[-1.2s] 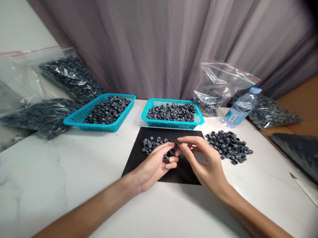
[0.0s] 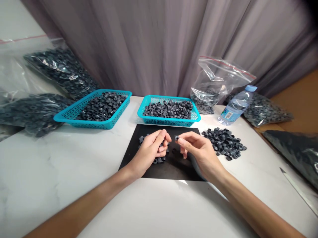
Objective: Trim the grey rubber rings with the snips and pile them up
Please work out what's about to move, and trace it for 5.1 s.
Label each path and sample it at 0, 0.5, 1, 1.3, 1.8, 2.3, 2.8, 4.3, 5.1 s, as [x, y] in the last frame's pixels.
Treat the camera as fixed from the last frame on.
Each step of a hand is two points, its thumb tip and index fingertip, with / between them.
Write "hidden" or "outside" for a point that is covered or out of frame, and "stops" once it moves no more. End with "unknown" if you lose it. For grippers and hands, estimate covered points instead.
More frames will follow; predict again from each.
grey rubber ring: [177, 138] [182, 146] [181, 148] [182, 147] [183, 146] [184, 148] [183, 144] stops
left hand: [171, 129]/[169, 143] [169, 131]/[166, 148] [182, 151]/[174, 153] [182, 154]/[178, 150] [180, 151]/[180, 144] [183, 149]/[181, 147] [183, 147]/[180, 146] [181, 143]/[180, 145] [181, 145]/[180, 144]
right hand: [179, 141]/[178, 140] [185, 145]/[184, 146] [186, 151]/[183, 148] [187, 151]/[183, 149] [186, 152]/[185, 152] [188, 152]/[186, 150] [189, 145]/[188, 141] [194, 147]/[187, 137] [195, 148]/[188, 136]

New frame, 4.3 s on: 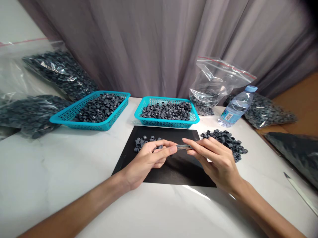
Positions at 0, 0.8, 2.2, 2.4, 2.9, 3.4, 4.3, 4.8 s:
metal snips with pink handles: [185, 147] [185, 148] [186, 149] [186, 149] [187, 150] [187, 151] [193, 147] [187, 150]
right hand: [192, 151]/[183, 140] [193, 152]/[184, 139] [193, 152]/[187, 140] [193, 153]/[186, 141] [193, 152]/[187, 141] [194, 153]/[188, 140] [199, 151]/[194, 137] [194, 152]/[188, 139]

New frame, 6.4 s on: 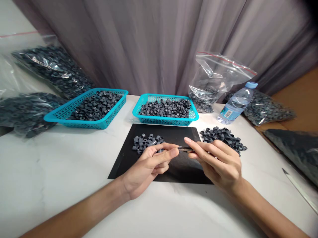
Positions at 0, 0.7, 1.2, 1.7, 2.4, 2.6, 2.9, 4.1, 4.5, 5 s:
metal snips with pink handles: [186, 149] [189, 147] [186, 149] [186, 149] [190, 139] [188, 142] [191, 143] [192, 146] stops
handful of grey rubber rings: [159, 152] [157, 151] [158, 151] [159, 152] [154, 148] [154, 149] [154, 148] [159, 155] [158, 154] [157, 153]
left hand: [179, 150]/[178, 153] [178, 148]/[179, 151] [178, 150]/[178, 152] [179, 149]/[177, 152] [177, 147]/[178, 148] [178, 150]/[178, 151] [178, 148]/[176, 146] [178, 147]/[183, 154] [179, 147]/[181, 155] [179, 146]/[179, 150]
right hand: [194, 151]/[189, 139] [196, 149]/[191, 135] [194, 151]/[188, 137] [195, 151]/[189, 137] [186, 145]/[180, 148] [184, 149]/[184, 158] [183, 148]/[181, 153] [184, 149]/[179, 148] [185, 149]/[180, 149] [184, 154]/[181, 144]

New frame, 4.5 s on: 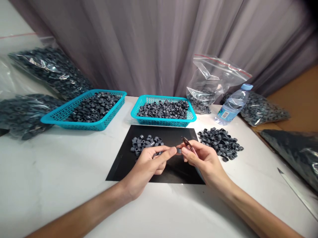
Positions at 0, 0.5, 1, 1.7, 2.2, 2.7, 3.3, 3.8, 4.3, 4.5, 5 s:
metal snips with pink handles: [190, 147] [192, 147] [193, 148] [217, 131] [230, 132] [213, 135] [189, 148] [193, 146] [196, 147] [195, 146] [198, 147]
grey rubber ring: hidden hidden hidden hidden [167, 151] [168, 152] [177, 156] [178, 151] stops
handful of grey rubber rings: [157, 155] [155, 154] [156, 154] [158, 157] [157, 159] [161, 156] [160, 164] [157, 159] stops
left hand: [177, 148]/[179, 156] [177, 148]/[177, 151] [177, 148]/[178, 151] [172, 150]/[172, 155] [169, 158]/[167, 151] [170, 155]/[169, 151] [177, 162]/[177, 151] [177, 158]/[180, 151] [179, 158]/[181, 152] [180, 156]/[181, 153] [178, 154]/[180, 148]
right hand: [183, 150]/[179, 150] [182, 155]/[179, 145] [181, 154]/[179, 147] [208, 133]/[207, 130] [226, 132]/[228, 134] [204, 135]/[204, 135] [180, 151]/[182, 162] [184, 150]/[197, 168] [183, 150]/[194, 168] [182, 152]/[197, 169] [183, 152]/[202, 173]

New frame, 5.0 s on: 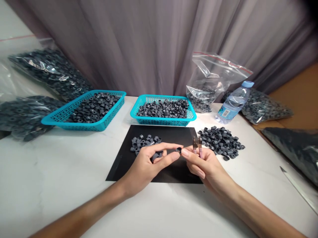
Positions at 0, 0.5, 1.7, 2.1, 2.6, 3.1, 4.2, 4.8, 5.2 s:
metal snips with pink handles: [198, 146] [205, 143] [194, 151] [194, 148] [192, 139] [187, 150] [187, 153] [186, 155] [185, 156]
grey rubber ring: [179, 151] [180, 152] [180, 154] [180, 154] [178, 151] [178, 153] [178, 155] [178, 157] [177, 158]
handful of grey rubber rings: [157, 157] [155, 156] [158, 160] [159, 160] [155, 158] [153, 161] [154, 166] stops
left hand: [177, 154]/[180, 147] [178, 153]/[183, 151] [179, 157]/[182, 153] [177, 157]/[180, 157] [174, 154]/[176, 153] [171, 156]/[178, 152] [171, 158]/[179, 153] [173, 158]/[178, 157] [173, 158]/[178, 159]
right hand: [182, 152]/[202, 172] [191, 145]/[192, 151] [185, 153]/[185, 159] [185, 152]/[188, 163] [197, 144]/[189, 141] [192, 154]/[182, 148] [193, 158]/[181, 148] [193, 159]/[181, 150] [192, 161]/[179, 151]

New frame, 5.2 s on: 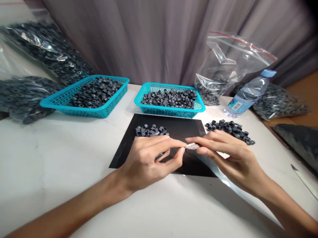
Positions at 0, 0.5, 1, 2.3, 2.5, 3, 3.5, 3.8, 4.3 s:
handful of grey rubber rings: [160, 156] [159, 155] [157, 149] [159, 153] stops
right hand: [201, 152]/[188, 140] [200, 151]/[187, 142] [201, 146]/[189, 140] [199, 150]/[185, 144] [199, 150]/[185, 144] [199, 150]/[185, 144] [199, 151]/[185, 146] [201, 148]/[187, 142] [199, 150]/[186, 143]

